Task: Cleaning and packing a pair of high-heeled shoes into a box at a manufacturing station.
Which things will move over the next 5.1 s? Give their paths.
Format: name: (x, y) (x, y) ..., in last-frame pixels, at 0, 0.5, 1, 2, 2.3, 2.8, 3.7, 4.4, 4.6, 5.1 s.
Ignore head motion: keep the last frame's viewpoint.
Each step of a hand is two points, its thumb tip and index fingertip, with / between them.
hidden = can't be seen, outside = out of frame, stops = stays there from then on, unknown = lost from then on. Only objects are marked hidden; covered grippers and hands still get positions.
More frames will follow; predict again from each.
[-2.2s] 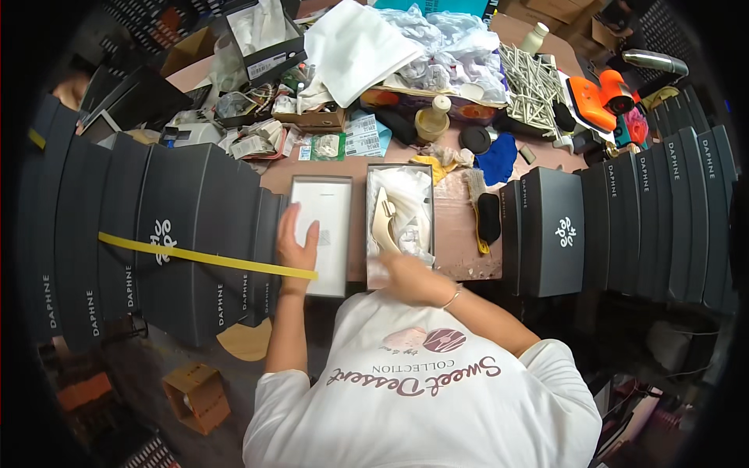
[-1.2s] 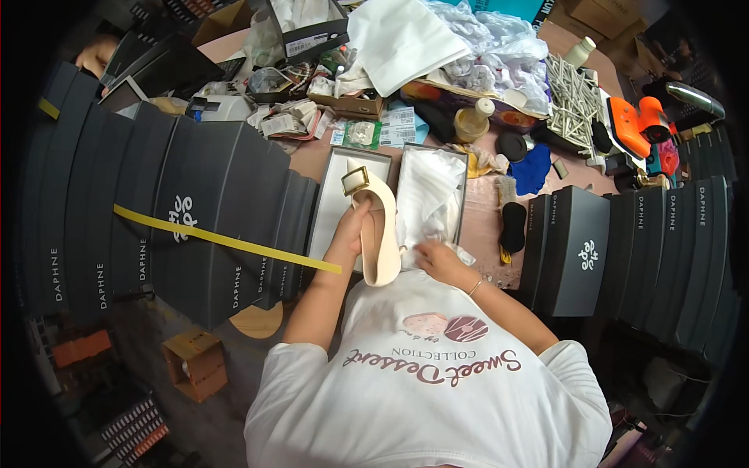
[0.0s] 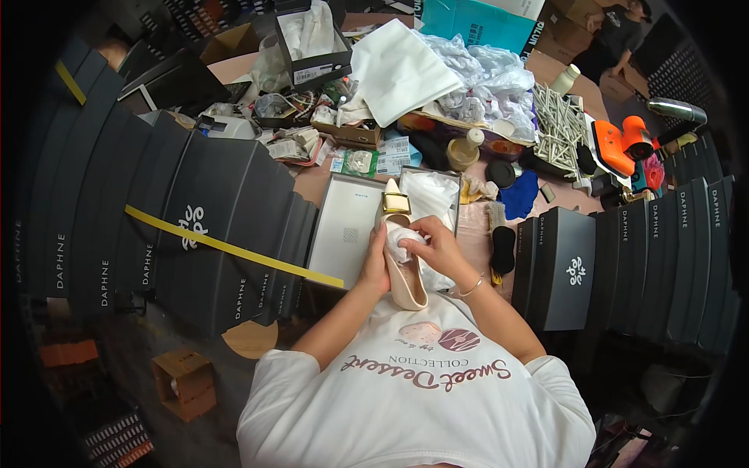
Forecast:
cream high-heeled shoe with gold buckle: (403, 252) (407, 253) (364, 191) stops
cream high-heeled shoe with gold buckle: hidden hidden hidden hidden hidden hidden (515, 269) (417, 235) (382, 227) (394, 237)
white translucent shoe bag: (433, 201) (433, 201) (430, 205) (417, 170) (427, 234) (426, 277) (427, 217) (441, 193) stops
crumpled paper stuffing wad: (401, 242) (397, 229) (366, 191) stops
crumpled paper stuffing wad: hidden hidden hidden hidden hidden hidden hidden (421, 223) (427, 208) hidden
small white shoe insert: hidden hidden hidden hidden hidden hidden hidden hidden (384, 234) (402, 225)
left hand: (379, 225)/(394, 223) (401, 244)/(396, 227) (409, 229)/(409, 213) (389, 205)/(414, 203) (375, 246)/(384, 251) (385, 284)/(395, 281) (320, 190)/(338, 183) (404, 220)/(417, 217) (365, 215)/(389, 214) (362, 218)/(391, 216)
right hand: (403, 249)/(413, 224) (402, 227)/(411, 205) (413, 243)/(421, 222) (429, 226)/(427, 211) (461, 223)/(458, 205) (430, 271)/(425, 264) (525, 273)/(511, 255) (418, 242)/(428, 214) (430, 222)/(434, 206) (412, 231)/(410, 227)

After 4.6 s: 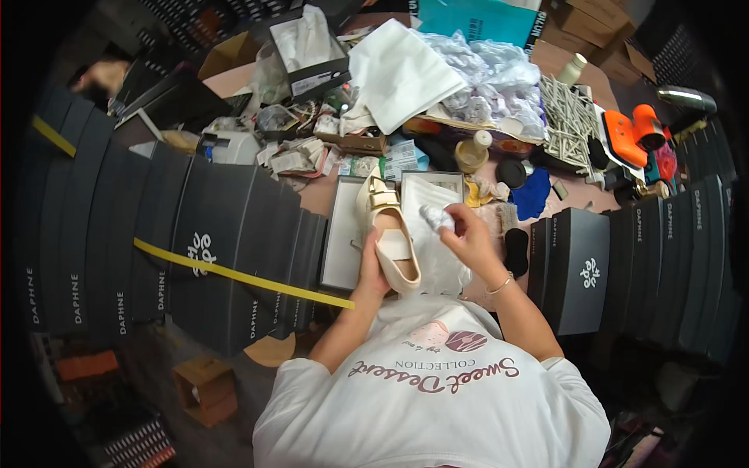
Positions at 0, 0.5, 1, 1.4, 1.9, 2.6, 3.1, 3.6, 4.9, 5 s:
cream high-heeled shoe with gold buckle: (367, 197) (367, 197) (367, 197) (367, 197) (367, 197) (367, 197) (374, 214) (368, 233) (396, 257) (411, 262)
cream high-heeled shoe with gold buckle: (392, 238) (405, 248) (406, 250) (398, 246) (386, 252) (418, 257) (429, 244) (430, 231) (433, 215) (433, 215)
crumpled paper stuffing wad: (437, 218) hidden hidden hidden hidden (412, 234) (427, 225) (434, 227) hidden hidden
small white shoe insert: (394, 245) (412, 235) (409, 249) (394, 237) hidden hidden hidden hidden hidden hidden
left hand: (374, 227)/(398, 224) (371, 231)/(401, 226) (371, 237)/(401, 229) (369, 242)/(393, 233) (381, 250)/(386, 245) (413, 269)/(394, 240) (382, 223)/(354, 209) (376, 246)/(359, 230) (365, 253)/(400, 247) (371, 260)/(410, 254)
right hand: (440, 232)/(443, 214) (422, 241)/(420, 237) (421, 267)/(425, 261) (393, 253)/(399, 253) (413, 219)/(417, 198) (411, 240)/(414, 212) (427, 228)/(435, 196) (425, 269)/(436, 250) (463, 234)/(466, 215) (480, 221)/(480, 209)

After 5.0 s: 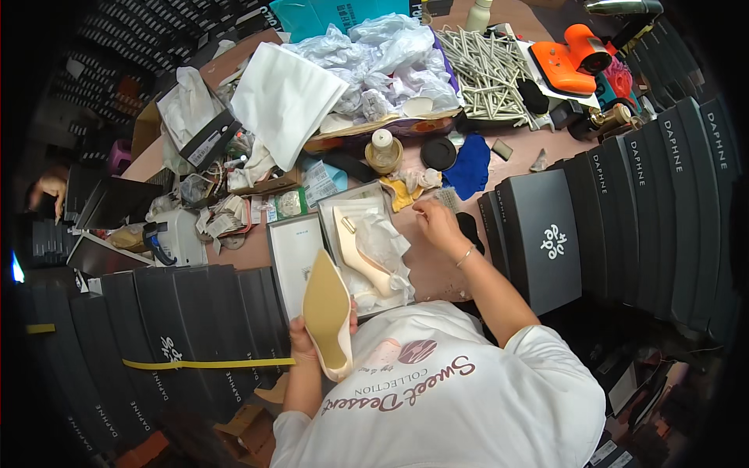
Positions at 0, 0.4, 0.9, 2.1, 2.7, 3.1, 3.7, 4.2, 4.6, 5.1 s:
cream high-heeled shoe with gold buckle: (328, 312) (344, 305) (339, 288) (349, 304) (355, 310) (348, 316) (347, 320) (352, 316) (353, 321) (348, 321)
stained off-white cleaning rag: (421, 179) (418, 185) (385, 273) (385, 136) (434, 183) (444, 159) (404, 233) (353, 322) (342, 262) (356, 300)
clear plastic bottle with white cap: (383, 151) (383, 151) (383, 151) (383, 153) (407, 146) (401, 150) (388, 153) stops
left hand: (297, 317)/(341, 291) (317, 299)/(366, 277) (307, 273)/(351, 251) (339, 272)/(373, 255) (340, 267)/(370, 258) (335, 272)/(365, 258) (322, 274)/(350, 257) (338, 273)/(358, 250) (329, 271)/(351, 251) (328, 266)/(351, 246)
right hand: (419, 218)/(415, 205) (427, 180)/(425, 176) (390, 289)/(385, 270) (385, 154)/(381, 134) (442, 162)/(433, 164) (442, 150)/(441, 144) (405, 143)/(404, 135) (359, 333)/(369, 328) (349, 307)/(353, 304) (368, 313)/(371, 311)

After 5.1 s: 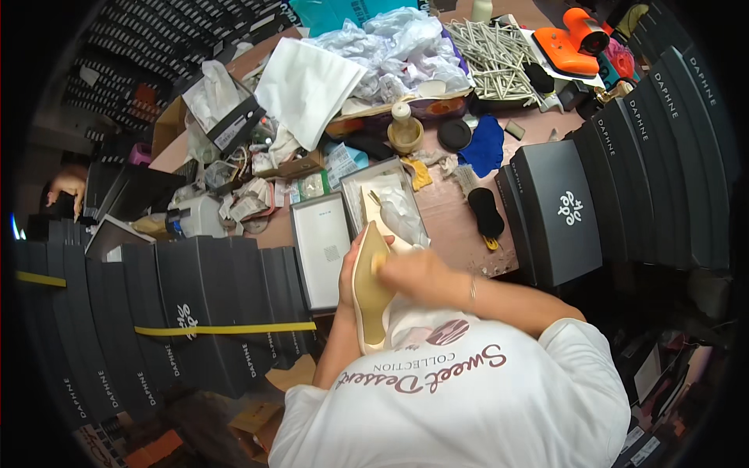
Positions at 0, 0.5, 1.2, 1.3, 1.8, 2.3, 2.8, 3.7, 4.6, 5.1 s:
cream high-heeled shoe with gold buckle: (371, 287) (367, 283) (369, 283) (369, 281) (368, 284) (367, 286) (361, 280) (313, 196) (316, 237) (316, 237)
cream high-heeled shoe with gold buckle: (376, 211) (376, 211) (376, 211) (376, 211) (376, 211) (376, 211) (370, 218) (361, 232) (379, 287) (372, 282)
stained off-white cleaning rag: (379, 264) (362, 285) (366, 279) (367, 278) (374, 261) (350, 240) (372, 263) (402, 255) hidden hidden
left hand: (351, 234)/(373, 215) (346, 243)/(370, 225) (341, 241)/(370, 221) (346, 238)/(372, 218) (351, 246)/(380, 225) (339, 241)/(369, 222) (335, 236)/(366, 215) (306, 213)/(342, 197) (350, 253)/(373, 236) (337, 248)/(373, 236)
right hand: (392, 280)/(394, 276) (375, 280)/(374, 276) (381, 269)/(383, 264) (383, 293)/(388, 290) (391, 294)/(392, 291) (358, 258)/(363, 254) (393, 315)/(394, 313) (386, 237)/(381, 250) (379, 284)/(379, 274) (375, 266)/(379, 261)

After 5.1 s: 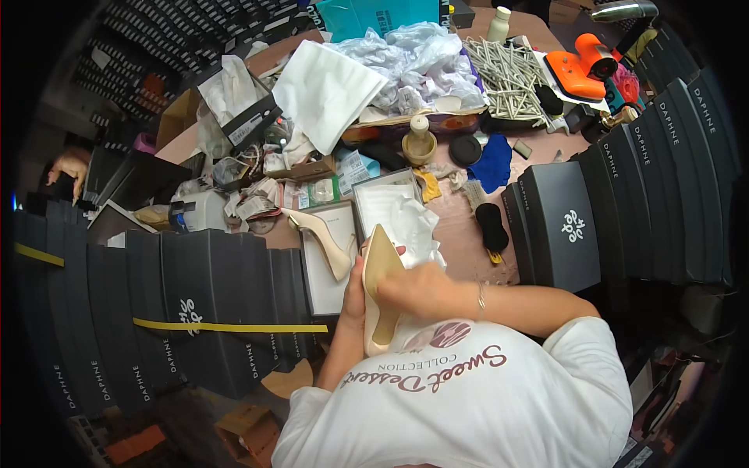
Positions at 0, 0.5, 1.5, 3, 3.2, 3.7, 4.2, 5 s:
cream high-heeled shoe with gold buckle: (324, 241) (324, 241) (324, 241) (324, 241) (324, 241) (324, 241) (321, 235) (339, 261)
cream high-heeled shoe with gold buckle: (380, 288) (386, 288) (394, 216) (401, 284) (399, 281) (390, 252) (394, 224) (402, 235)
crumpled paper stuffing wad: hidden hidden hidden hidden hidden hidden (311, 226) (335, 243)
stained off-white cleaning rag: hidden (382, 295) (431, 128) (406, 222) (396, 217) (438, 169) stops
left hand: (350, 252)/(385, 242) (361, 253)/(398, 244) (368, 186)/(395, 170) (383, 230)/(404, 222) (383, 239)/(408, 231) (354, 210)/(378, 195) (348, 255)/(323, 240) (345, 292)/(340, 265)
right hand: (388, 272)/(392, 267) (403, 306)/(408, 302) (421, 134)/(415, 116) (402, 255)/(405, 249) (396, 245)/(402, 242) (420, 236)/(419, 206) (405, 267)/(407, 244) (410, 288)/(413, 249)

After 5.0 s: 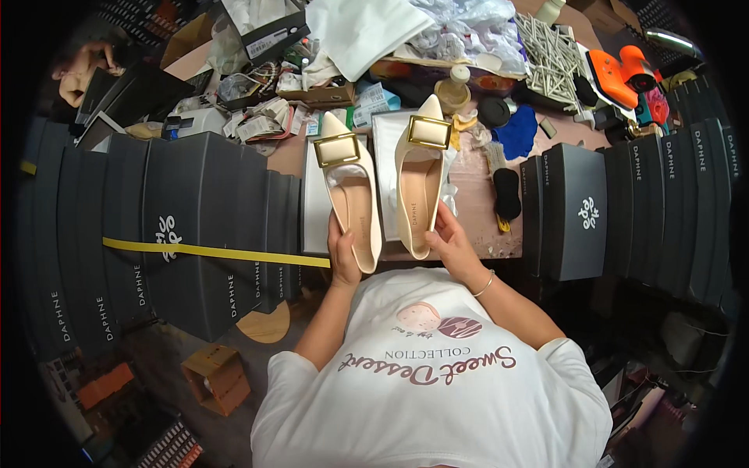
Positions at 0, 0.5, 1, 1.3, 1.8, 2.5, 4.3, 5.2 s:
cream high-heeled shoe with gold buckle: (349, 193) (371, 200) hidden hidden hidden (343, 173) stops
cream high-heeled shoe with gold buckle: (421, 178) (418, 183) (365, 202) (452, 164) (506, 211) (478, 276) (373, 178) hidden
white translucent shoe bag: (448, 199) (448, 199) (448, 199) (448, 199) (448, 199) (478, 197) (415, 219) (476, 200)
crumpled paper stuffing wad: (345, 174) (369, 181) hidden hidden hidden hidden hidden (340, 163)
white foam packing sheet: (387, 170) (387, 170) (387, 170) (387, 170) (387, 170) (387, 170) (387, 170) (409, 181)
left hand: (348, 230)/(345, 200) (370, 241)/(365, 205) (351, 218)/(341, 195) (397, 172)/(393, 149) (378, 98)/(369, 89) (440, 227)/(462, 199) (411, 246)/(379, 222) (386, 217)/(391, 207)
right hand: (422, 236)/(428, 196) (417, 245)/(428, 202) (399, 249)/(398, 206) (443, 244)/(463, 196) (482, 262)/(493, 227) (489, 325)/(481, 281) (497, 280)/(492, 254) (418, 228)/(431, 208)

